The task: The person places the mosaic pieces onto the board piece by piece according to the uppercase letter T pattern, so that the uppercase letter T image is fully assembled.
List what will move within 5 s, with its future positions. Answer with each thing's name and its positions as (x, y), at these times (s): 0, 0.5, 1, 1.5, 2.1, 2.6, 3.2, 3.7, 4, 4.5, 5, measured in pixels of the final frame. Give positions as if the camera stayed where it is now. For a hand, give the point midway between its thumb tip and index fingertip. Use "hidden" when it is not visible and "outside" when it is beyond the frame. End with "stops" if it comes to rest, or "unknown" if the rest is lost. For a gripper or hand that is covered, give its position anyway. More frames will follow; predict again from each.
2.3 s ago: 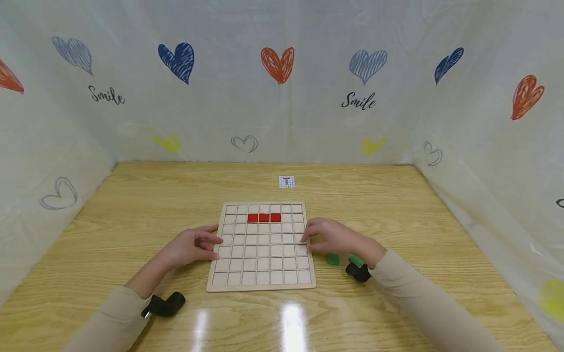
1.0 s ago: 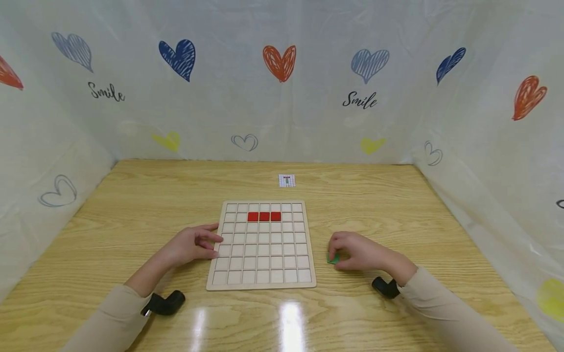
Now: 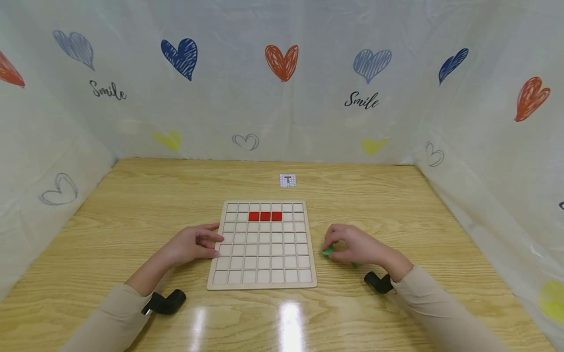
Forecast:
green square mosaic tile: (328, 252) (315, 246) (304, 240) (295, 235) (285, 230) (276, 229) (265, 228) stops
right hand: (324, 257) (312, 251) (300, 245) (290, 240) (279, 234) (269, 233) (260, 232) (259, 232) (258, 232) (261, 232) (268, 239)

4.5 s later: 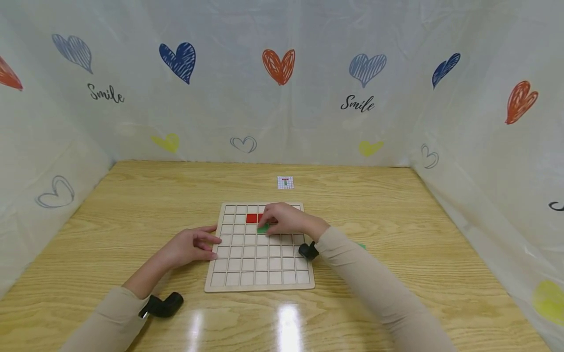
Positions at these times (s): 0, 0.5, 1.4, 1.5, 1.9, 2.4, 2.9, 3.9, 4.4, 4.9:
right hand: (259, 234) (266, 240) (283, 250) (286, 251) (296, 255) (309, 257) (326, 260) (354, 260) (358, 256) (357, 255)

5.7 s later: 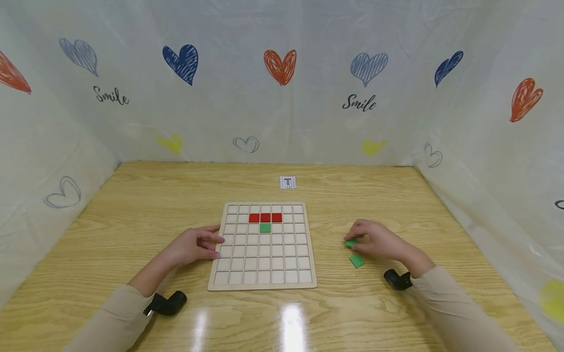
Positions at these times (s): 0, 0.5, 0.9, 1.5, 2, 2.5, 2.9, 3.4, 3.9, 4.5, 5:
green square mosaic tile: (351, 243) (338, 238) (327, 236) (315, 234) (301, 230) (287, 231) (278, 233) (266, 236) stops
right hand: (347, 247) (334, 243) (323, 240) (310, 238) (297, 236) (283, 236) (272, 238) (259, 241) (257, 244) (258, 245) (268, 245)

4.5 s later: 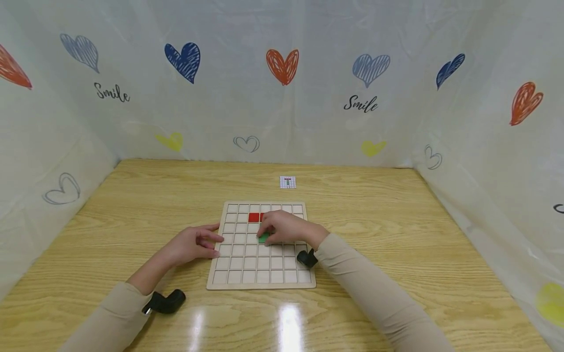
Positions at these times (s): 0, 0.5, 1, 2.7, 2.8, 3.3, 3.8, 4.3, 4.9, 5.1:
green square mosaic tile: (357, 262) (357, 262) (357, 262) (357, 262) (357, 262) (357, 262) (358, 263) (349, 260) (330, 252) (323, 249)
right hand: (258, 244) (268, 244) (282, 247) (335, 262) (338, 264) (351, 274) (354, 271) (344, 267) (323, 256) (316, 253)

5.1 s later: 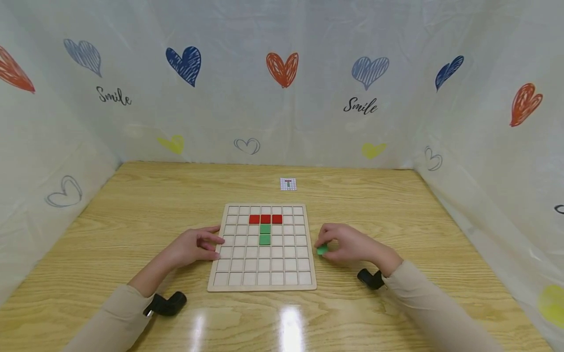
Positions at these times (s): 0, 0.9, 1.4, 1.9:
green square mosaic tile: (323, 250) (291, 245) (275, 245) hidden
right hand: (316, 255) (285, 250) (269, 250) unknown

